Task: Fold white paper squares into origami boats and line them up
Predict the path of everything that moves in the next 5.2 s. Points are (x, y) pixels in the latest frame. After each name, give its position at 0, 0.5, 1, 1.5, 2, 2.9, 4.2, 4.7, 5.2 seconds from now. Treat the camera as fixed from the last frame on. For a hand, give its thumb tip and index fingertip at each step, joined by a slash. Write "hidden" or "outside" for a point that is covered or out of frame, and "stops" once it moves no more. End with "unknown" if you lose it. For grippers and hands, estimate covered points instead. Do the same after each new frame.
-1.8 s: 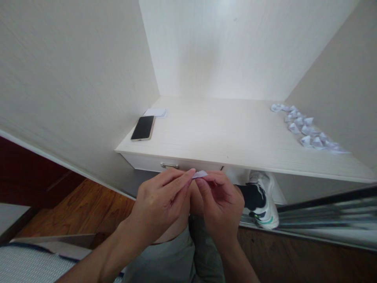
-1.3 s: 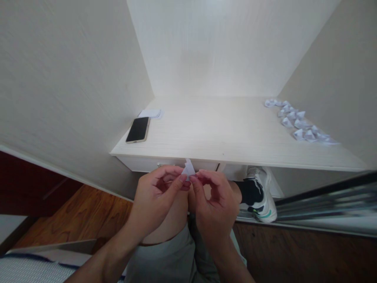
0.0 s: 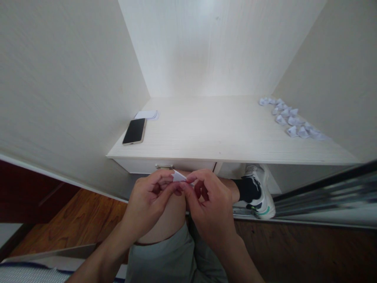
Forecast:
folded white paper: (179, 177) (177, 180) (186, 178) (192, 185) (188, 193) (179, 221) (180, 188) (182, 178) (185, 173)
left hand: (180, 182)/(182, 180) (174, 182)/(183, 182) (177, 184)/(186, 182) (187, 186)/(192, 183) (190, 185)/(190, 188) (183, 192)/(181, 202) (168, 175)/(166, 171) (169, 170)/(169, 166) (175, 165)/(179, 176)
right hand: (184, 181)/(186, 183) (183, 183)/(179, 186) (186, 182)/(182, 184) (194, 184)/(191, 189) (189, 187)/(192, 191) (183, 211)/(197, 199) (191, 201)/(192, 179) (182, 183)/(190, 168) (180, 177)/(193, 165)

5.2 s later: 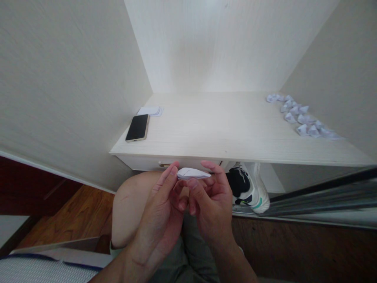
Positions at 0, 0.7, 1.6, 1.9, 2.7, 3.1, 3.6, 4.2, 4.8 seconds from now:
folded white paper: (192, 173) (192, 172) (186, 175) (190, 176) (192, 204) (192, 203) (192, 194) (194, 193) (195, 189)
left hand: (182, 164)/(186, 176) (177, 169)/(182, 167) (174, 170)/(179, 169) (175, 169)/(178, 165) (189, 180)/(189, 177) (192, 182)/(191, 179) (189, 176)/(190, 173) (185, 175)/(188, 171) (186, 174)/(187, 171)
right hand: (188, 177)/(201, 165) (184, 177)/(197, 163) (186, 185)/(190, 165) (207, 178)/(198, 169) (197, 223)/(202, 204) (197, 220)/(199, 206) (204, 211)/(194, 204) (205, 209)/(206, 207) (210, 203)/(204, 204)

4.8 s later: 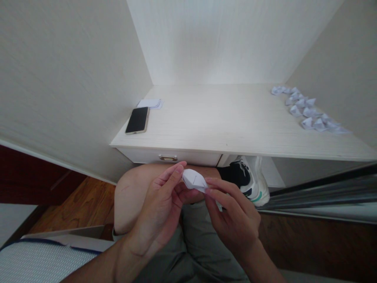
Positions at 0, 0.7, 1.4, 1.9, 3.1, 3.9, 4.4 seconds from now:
folded white paper: (194, 180) (198, 181) (209, 200) (205, 189) (204, 185) (209, 196) (219, 198)
left hand: (185, 165)/(186, 163) (189, 167)/(189, 164) (195, 194)/(199, 185) (197, 187)/(195, 192) (197, 184)/(195, 191) (197, 193)/(196, 201) (210, 207)/(208, 196)
right hand: (208, 195)/(203, 195) (211, 188)/(216, 185) (217, 184)/(215, 184) (220, 180)/(211, 176) (212, 173)/(204, 163) (218, 171)/(211, 188) (214, 174)/(214, 196)

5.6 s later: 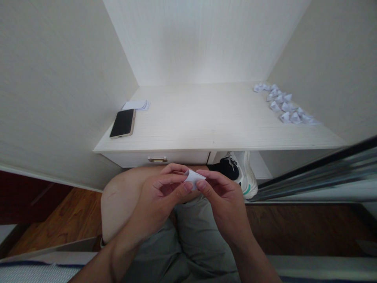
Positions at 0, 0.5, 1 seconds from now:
left hand: (193, 183)/(197, 182) (190, 185)/(202, 189) (184, 179)/(194, 185)
right hand: (196, 180)/(196, 173) (190, 185)/(191, 176) (191, 182)/(189, 184)

